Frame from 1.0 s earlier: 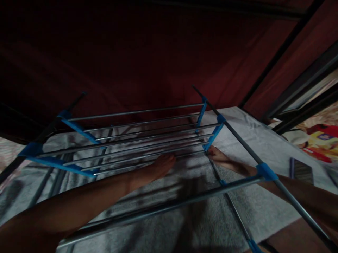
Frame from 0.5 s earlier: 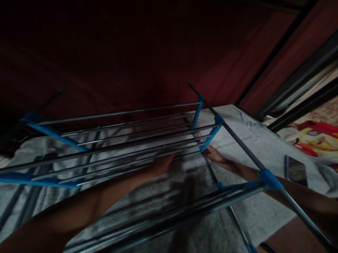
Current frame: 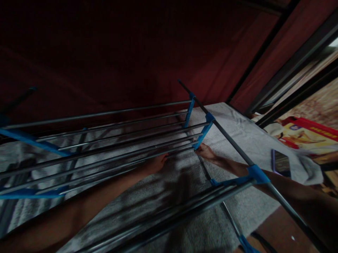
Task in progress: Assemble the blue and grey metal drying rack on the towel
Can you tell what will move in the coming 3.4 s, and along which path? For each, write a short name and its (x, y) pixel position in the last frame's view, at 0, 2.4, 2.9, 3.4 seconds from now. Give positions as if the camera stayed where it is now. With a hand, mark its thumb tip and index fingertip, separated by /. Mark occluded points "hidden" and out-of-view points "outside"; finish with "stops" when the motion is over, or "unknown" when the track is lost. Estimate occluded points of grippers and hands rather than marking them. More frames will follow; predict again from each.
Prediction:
blue and grey metal drying rack: (140, 155) (142, 162) (142, 162) (138, 162)
left hand: (165, 159)/(170, 156) outside (10, 222)/(19, 207) (61, 203)/(68, 195)

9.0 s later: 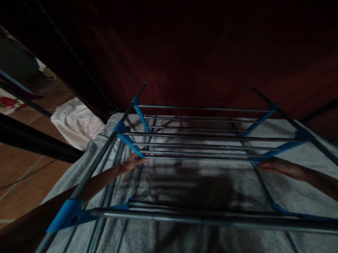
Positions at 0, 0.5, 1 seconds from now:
blue and grey metal drying rack: (201, 155) (193, 154) (197, 155)

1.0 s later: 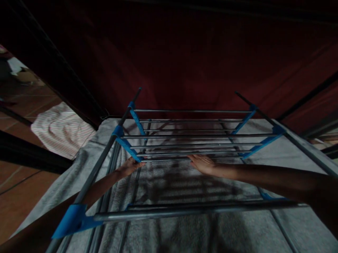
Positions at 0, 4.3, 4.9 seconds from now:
blue and grey metal drying rack: (193, 155) (207, 171) (205, 164)
left hand: (147, 164)/(144, 164) outside (130, 214)/(129, 206)
right hand: (191, 164)/(188, 159) (127, 226)/(132, 208) unknown

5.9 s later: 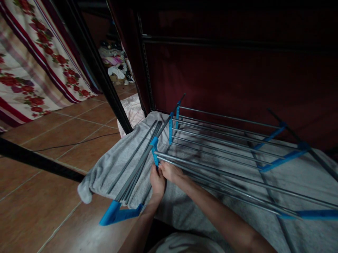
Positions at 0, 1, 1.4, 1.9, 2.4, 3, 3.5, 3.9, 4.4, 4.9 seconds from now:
left hand: (160, 168)/(160, 165) (163, 169)/(162, 165) (169, 182)/(166, 169) (209, 192)/(229, 191) (217, 182)/(229, 180) (248, 193)/(261, 189) (276, 201)/(291, 200) (301, 208)/(313, 208) (321, 214)/(311, 208) (315, 209)/(308, 204)
right hand: (159, 166)/(159, 165) (175, 179)/(171, 167) (236, 200)/(233, 196) (269, 205)/(266, 204) (288, 203)/(277, 204) (294, 199)/(282, 200) (318, 217)/(329, 211) (310, 210)/(304, 204) (313, 213)/(305, 205) (311, 210)/(304, 204)

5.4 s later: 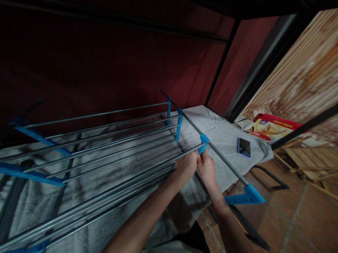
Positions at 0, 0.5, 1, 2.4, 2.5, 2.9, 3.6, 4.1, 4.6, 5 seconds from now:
blue and grey metal drying rack: (137, 157) (131, 163) (131, 163) (135, 162) (135, 162) (136, 162) (124, 169) (122, 170) (124, 168) (120, 171)
left hand: (197, 156)/(196, 155) (181, 196)/(187, 188) (94, 239)/(102, 231) (25, 250)/(28, 241) (26, 250)/(30, 240) (31, 248)/(36, 242) outside outside unknown
right hand: (198, 156)/(196, 156) (201, 170)/(204, 161) (163, 199)/(156, 196) (128, 203)/(124, 199) (129, 202)/(124, 199) (128, 202)/(122, 200) (117, 228)/(96, 235) (104, 202)/(93, 196) stops

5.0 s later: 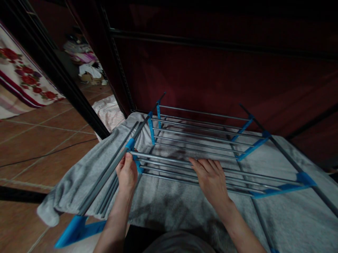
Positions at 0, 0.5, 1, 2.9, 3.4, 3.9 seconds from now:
right hand: (194, 168)/(189, 160) (141, 157)/(140, 153) (135, 154)/(136, 155) (164, 158)/(163, 157) (166, 159)/(162, 158) (185, 196)/(177, 187)

